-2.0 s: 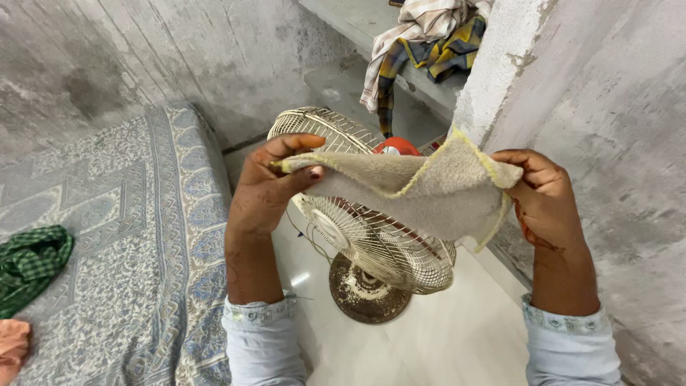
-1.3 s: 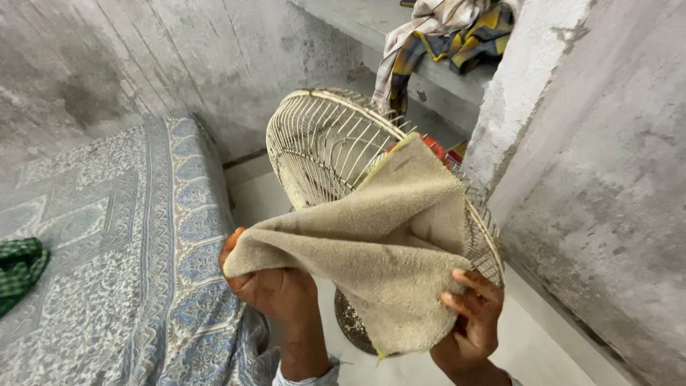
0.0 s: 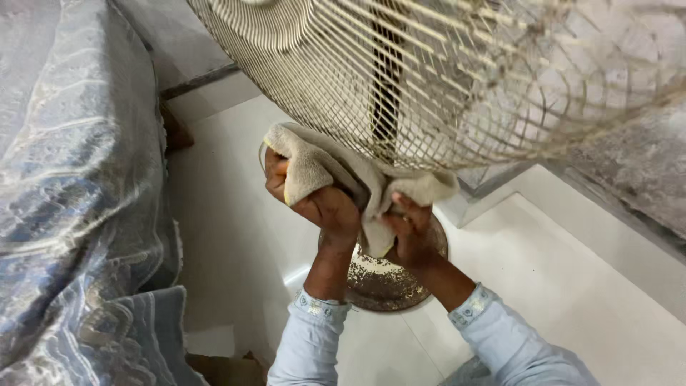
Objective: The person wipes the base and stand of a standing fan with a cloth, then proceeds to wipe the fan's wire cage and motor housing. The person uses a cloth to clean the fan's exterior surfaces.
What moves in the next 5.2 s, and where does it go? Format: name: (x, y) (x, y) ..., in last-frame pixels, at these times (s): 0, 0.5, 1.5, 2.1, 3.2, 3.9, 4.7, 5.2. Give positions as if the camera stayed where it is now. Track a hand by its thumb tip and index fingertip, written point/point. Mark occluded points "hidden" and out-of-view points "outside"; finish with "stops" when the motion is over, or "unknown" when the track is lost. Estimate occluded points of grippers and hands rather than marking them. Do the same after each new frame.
beige cleaning cloth with yellow edging: (348, 180) (373, 186) (387, 161) (362, 84) (368, 180) (369, 191) (363, 70) (373, 161)
left hand: (312, 161)/(301, 152) (304, 161)/(302, 152) (323, 131)/(306, 121) (368, 112)/(357, 93) (350, 173)/(368, 174) (350, 184)/(368, 178) (378, 103)/(373, 93) (359, 157)/(354, 152)
right hand: (370, 232)/(386, 216) (423, 185)/(425, 168) (439, 166)/(431, 157) (393, 105)/(394, 89) (379, 175)/(379, 175) (379, 181)/(367, 187) (378, 86)/(376, 77) (380, 165)/(384, 155)

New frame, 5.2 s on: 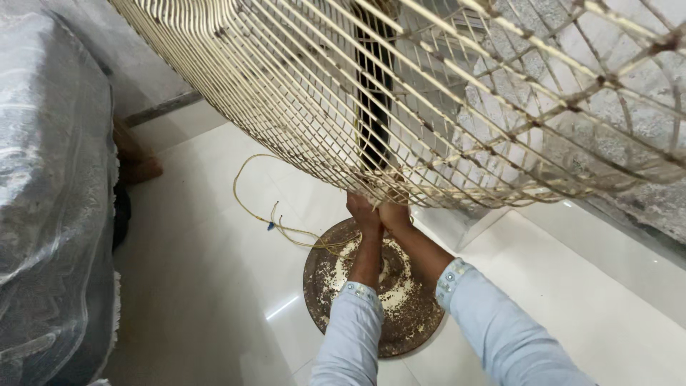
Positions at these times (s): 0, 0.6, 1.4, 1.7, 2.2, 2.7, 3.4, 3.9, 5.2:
beige cleaning cloth with yellow edging: (375, 189) (378, 255) (377, 157) (368, 93) (363, 170) (362, 202) (370, 233) (373, 164) (379, 253)
left hand: (361, 186)/(354, 181) (359, 237)/(375, 237) (372, 164)/(371, 157) (387, 125)/(376, 108) (363, 182)/(345, 170) (351, 200)/(357, 191) (351, 222)/(361, 217) (367, 184)/(363, 168) (362, 238)/(375, 240)
right hand: (382, 193)/(385, 181) (379, 240)/(372, 251) (379, 169)/(378, 163) (371, 112)/(372, 101) (364, 180)/(368, 168) (369, 202)/(369, 189) (378, 230)/(372, 230) (381, 182)/(377, 173) (381, 243)/(380, 238)

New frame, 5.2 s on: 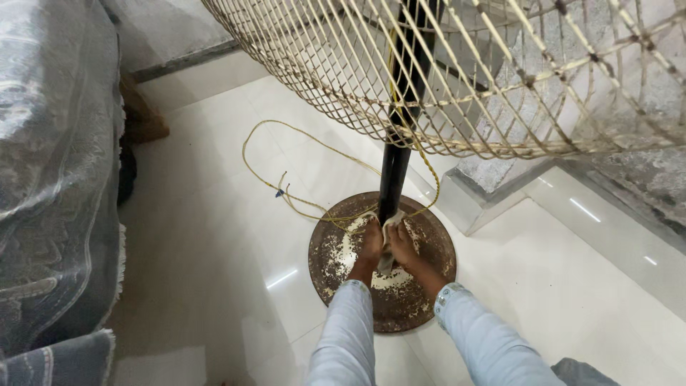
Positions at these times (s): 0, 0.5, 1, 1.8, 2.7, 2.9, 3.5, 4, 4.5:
beige cleaning cloth with yellow edging: (386, 232) (387, 231) (420, 270) (412, 277) (417, 280) (448, 269) (423, 285) (371, 263) (410, 291)
left hand: (371, 215)/(383, 219) (377, 221)/(370, 220) (361, 230)/(365, 233) (382, 191)/(384, 175) (399, 220)/(387, 198) (402, 219)/(389, 202) stops
right hand: (390, 222)/(388, 217) (390, 247)/(388, 230) (434, 258)/(429, 248) (384, 303)/(387, 275) (401, 298)/(399, 274) (428, 275)/(435, 251) (391, 292)/(389, 275) (364, 296)/(356, 274) (412, 316)/(399, 297)

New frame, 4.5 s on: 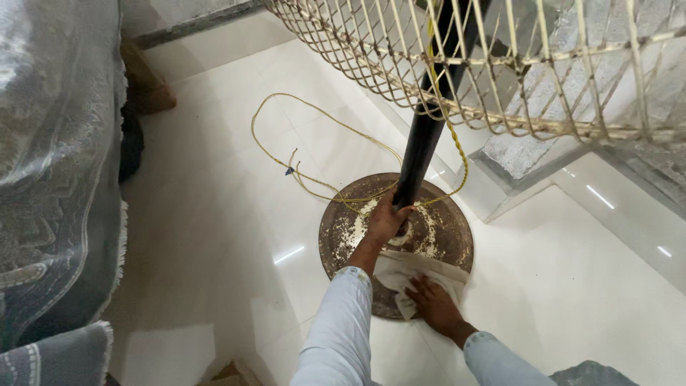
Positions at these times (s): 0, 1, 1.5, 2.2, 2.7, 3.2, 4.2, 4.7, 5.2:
beige cleaning cloth with yellow edging: (418, 281) (464, 248) (467, 264) (450, 261) (439, 269) (426, 270) (464, 255) (508, 192) hidden
left hand: (414, 209)/(403, 190) (417, 209)/(402, 188) (418, 210)/(402, 188) (420, 212)/(405, 188) (422, 211)/(404, 190) (430, 232)/(420, 233) (485, 217)/(521, 196) (500, 33)/outside unknown
right hand: (419, 306)/(406, 286) (442, 242)/(455, 225) (430, 269)/(439, 253) (415, 277)/(419, 257) (404, 288)/(404, 267) (430, 247)/(433, 239) (456, 267)/(442, 231) (586, 291)/(562, 260) outside

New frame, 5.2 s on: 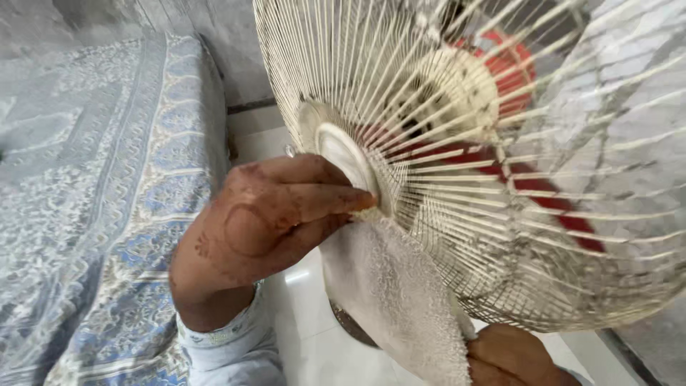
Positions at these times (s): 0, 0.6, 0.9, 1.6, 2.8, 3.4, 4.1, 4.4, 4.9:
beige cleaning cloth with yellow edging: (394, 295) (290, 132) outside outside outside outside outside outside outside
left hand: (355, 218)/(368, 193) outside outside outside outside outside outside outside outside
right hand: (465, 361)/(482, 336) (619, 278)/outside outside outside outside outside outside outside outside

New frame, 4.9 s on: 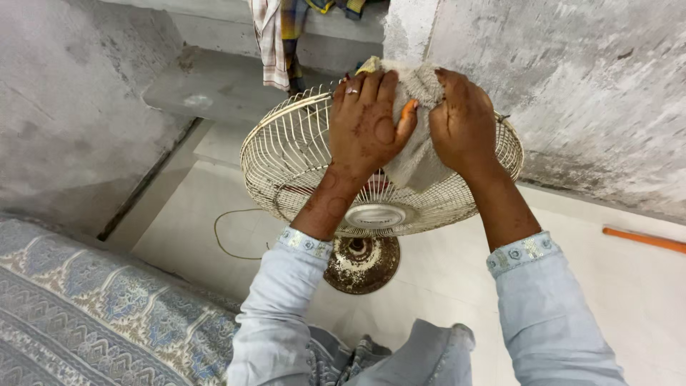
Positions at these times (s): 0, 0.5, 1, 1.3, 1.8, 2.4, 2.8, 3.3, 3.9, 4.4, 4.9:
beige cleaning cloth with yellow edging: (416, 120) (421, 110) (404, 180) (391, 187) (382, 105) (385, 111) (384, 165) (346, 172) (278, 156) (315, 208) (393, 148)
left hand: (410, 106)/(390, 73) (409, 128)/(398, 82) (372, 203)/(380, 179) (368, 211)/(369, 183) (358, 100)/(358, 73) (365, 129)/(364, 98) (355, 189)/(363, 169) (321, 181)/(327, 168) (257, 173)/(259, 157) (298, 221)/(300, 201) (388, 160)/(389, 135)
right hand: (440, 108)/(439, 75) (419, 136)/(440, 99) (381, 211)/(396, 191) (371, 218)/(390, 195) (387, 106)/(401, 58) (382, 130)/(407, 82) (367, 189)/(392, 159) (341, 192)/(349, 162) (270, 183)/(262, 149) (326, 215)/(326, 201) (415, 160)/(428, 140)

